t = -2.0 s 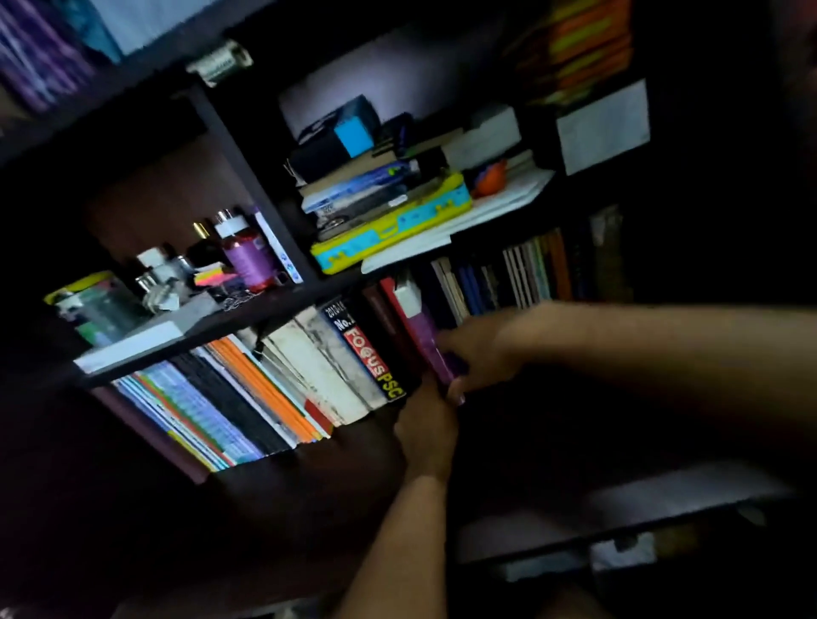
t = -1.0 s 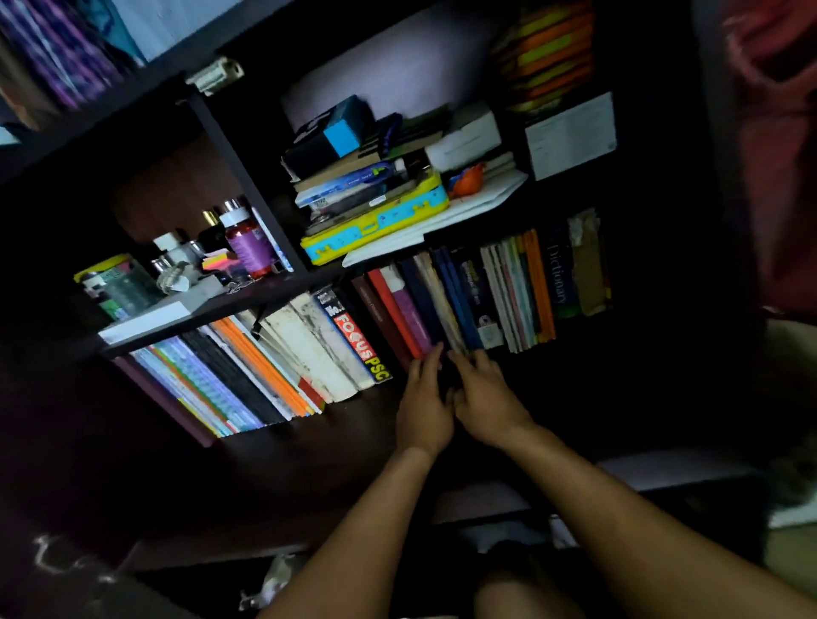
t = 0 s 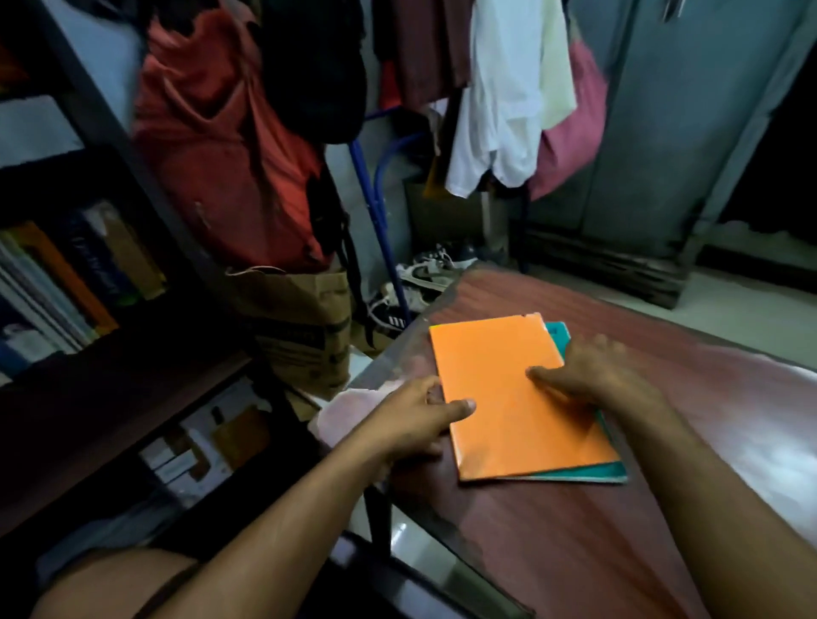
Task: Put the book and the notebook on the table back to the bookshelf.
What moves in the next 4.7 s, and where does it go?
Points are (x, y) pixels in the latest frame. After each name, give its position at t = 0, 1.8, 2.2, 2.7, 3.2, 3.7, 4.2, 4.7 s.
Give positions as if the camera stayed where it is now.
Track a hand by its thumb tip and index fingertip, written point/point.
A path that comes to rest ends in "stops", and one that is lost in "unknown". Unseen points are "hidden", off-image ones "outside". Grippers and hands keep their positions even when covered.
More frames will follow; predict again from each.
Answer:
orange notebook: (517, 396) outside outside outside outside outside outside outside
teal green notebook: (581, 470) outside outside outside stops
left hand: (470, 401)/(454, 397) outside outside unknown
right hand: (526, 363)/(575, 356) outside outside unknown

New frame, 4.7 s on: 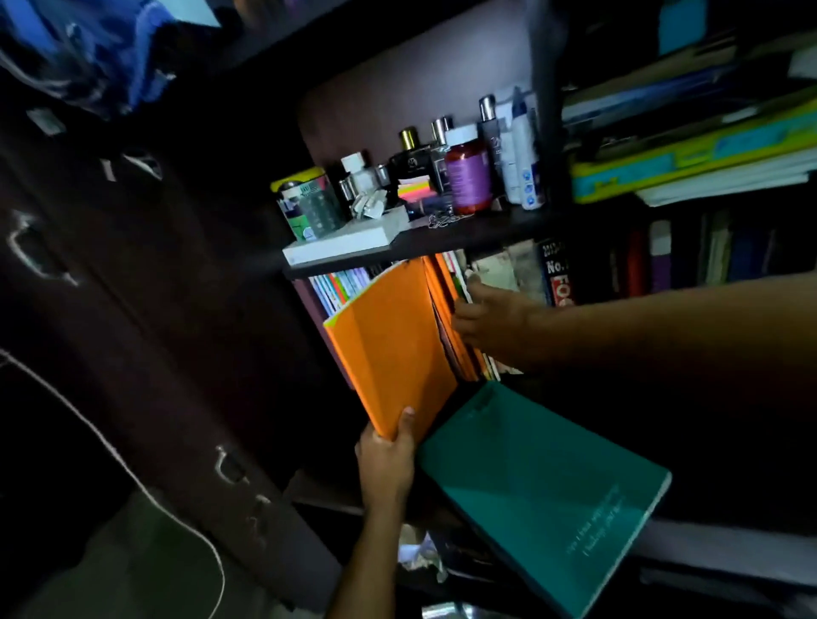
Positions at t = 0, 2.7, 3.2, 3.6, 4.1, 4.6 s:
orange notebook: (393, 342) hidden (448, 342) (458, 345) (458, 335) (468, 320)
right hand: (498, 346)/(468, 323) (485, 367)/(479, 331) (487, 372)/(471, 318) (479, 371)/(470, 316) (491, 370)/(471, 317) (491, 365)/(472, 321)

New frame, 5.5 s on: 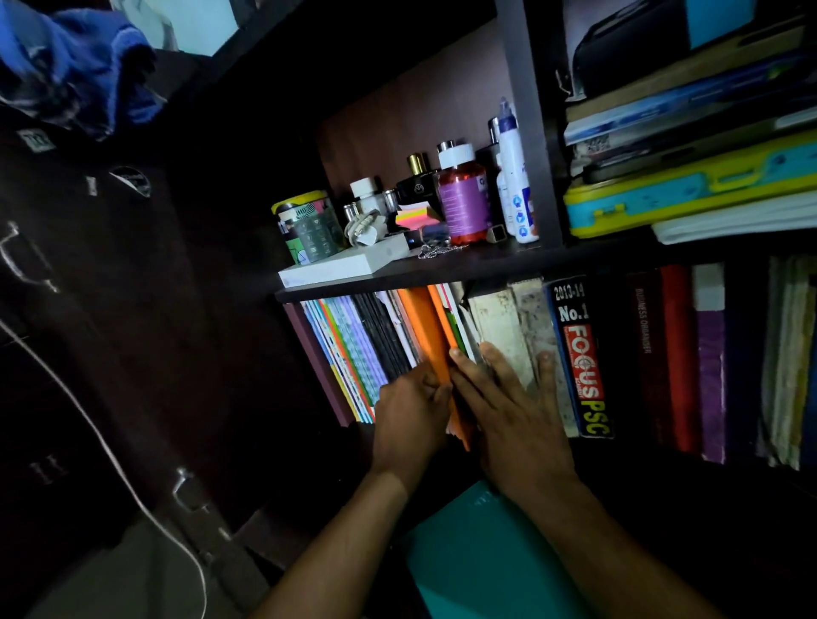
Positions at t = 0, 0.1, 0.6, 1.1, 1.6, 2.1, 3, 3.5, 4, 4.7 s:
orange notebook: (431, 351) (432, 348) (432, 356) (460, 325) stops
teal green notebook: (488, 562) (488, 562) (488, 562) (526, 577) (395, 421) (308, 401) (330, 396) (331, 397) (332, 397) (344, 400)
left hand: (447, 382)/(438, 396) (443, 382)/(434, 400) (469, 415)/(460, 430) (450, 502)/(433, 473) (401, 492)/(369, 453) (317, 455)/(288, 435) (327, 451)/(317, 443) (329, 448)/(322, 440) (331, 451)/(322, 442) (341, 454)/(332, 443)
right hand: (468, 434)/(462, 367) (468, 442)/(461, 367) (476, 401)/(485, 402) (459, 460)/(462, 454) (445, 406)/(443, 386) (431, 494)/(420, 455) (439, 400)/(407, 359) (422, 394)/(388, 356) (426, 368)/(404, 343) (420, 395)/(407, 354)

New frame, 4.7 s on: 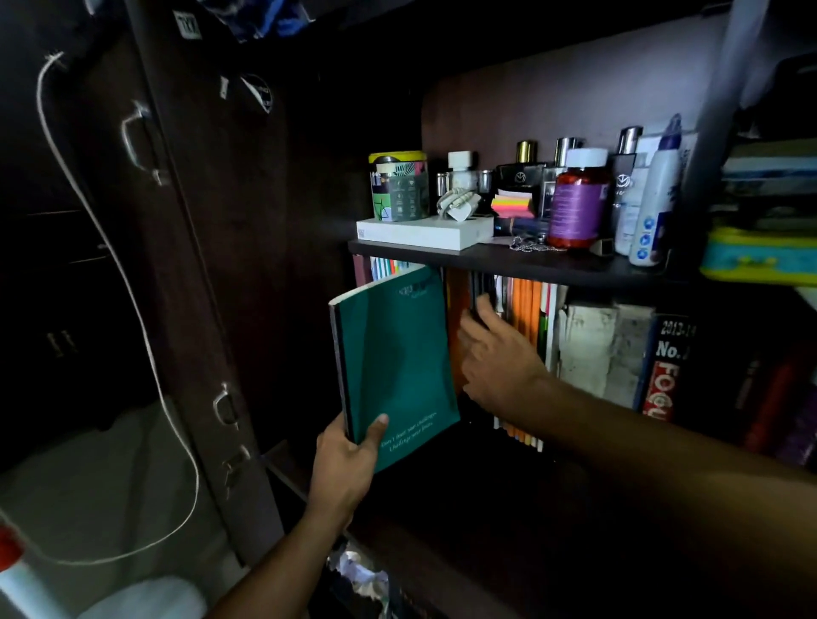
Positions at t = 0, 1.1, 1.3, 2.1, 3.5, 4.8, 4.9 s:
teal green notebook: (398, 364) (432, 332) (436, 326) (431, 301) (431, 326) stops
left hand: (383, 413)/(375, 401) (449, 396)/(430, 356) (437, 381)/(424, 353) (434, 362)/(425, 316) (484, 371)/(440, 317) (705, 497)/(713, 434) (696, 498)/(717, 425)
right hand: (468, 379)/(463, 336) (463, 373)/(460, 361) (458, 385)/(456, 365) (440, 384)/(441, 331) (548, 376)/(513, 316) (697, 473)/(702, 380) (726, 475)/(738, 387)

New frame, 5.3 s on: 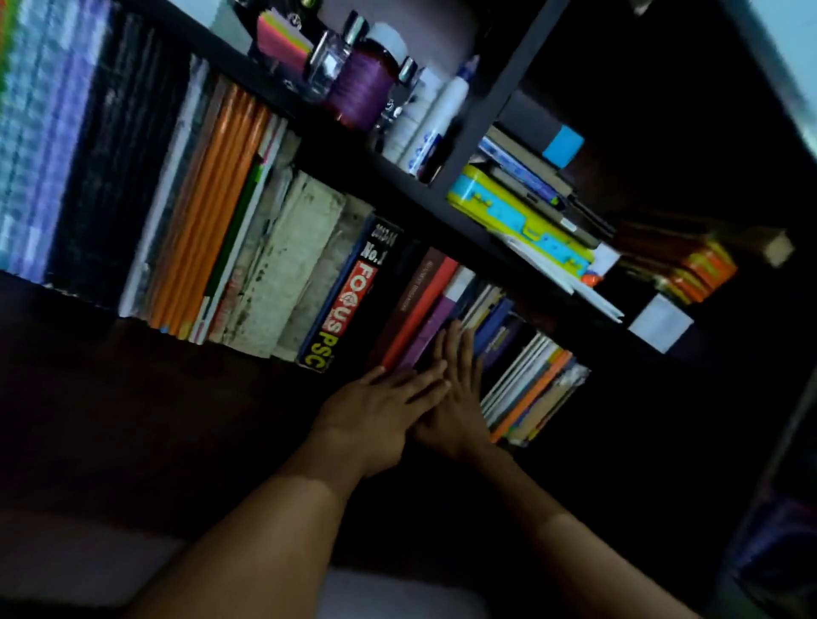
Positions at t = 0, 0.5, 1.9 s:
left hand: (402, 422)/(454, 375) (421, 419)/(470, 395) (495, 416)/(489, 368)
right hand: (400, 394)/(441, 331) (443, 411)/(482, 353) (519, 405)/(552, 384)

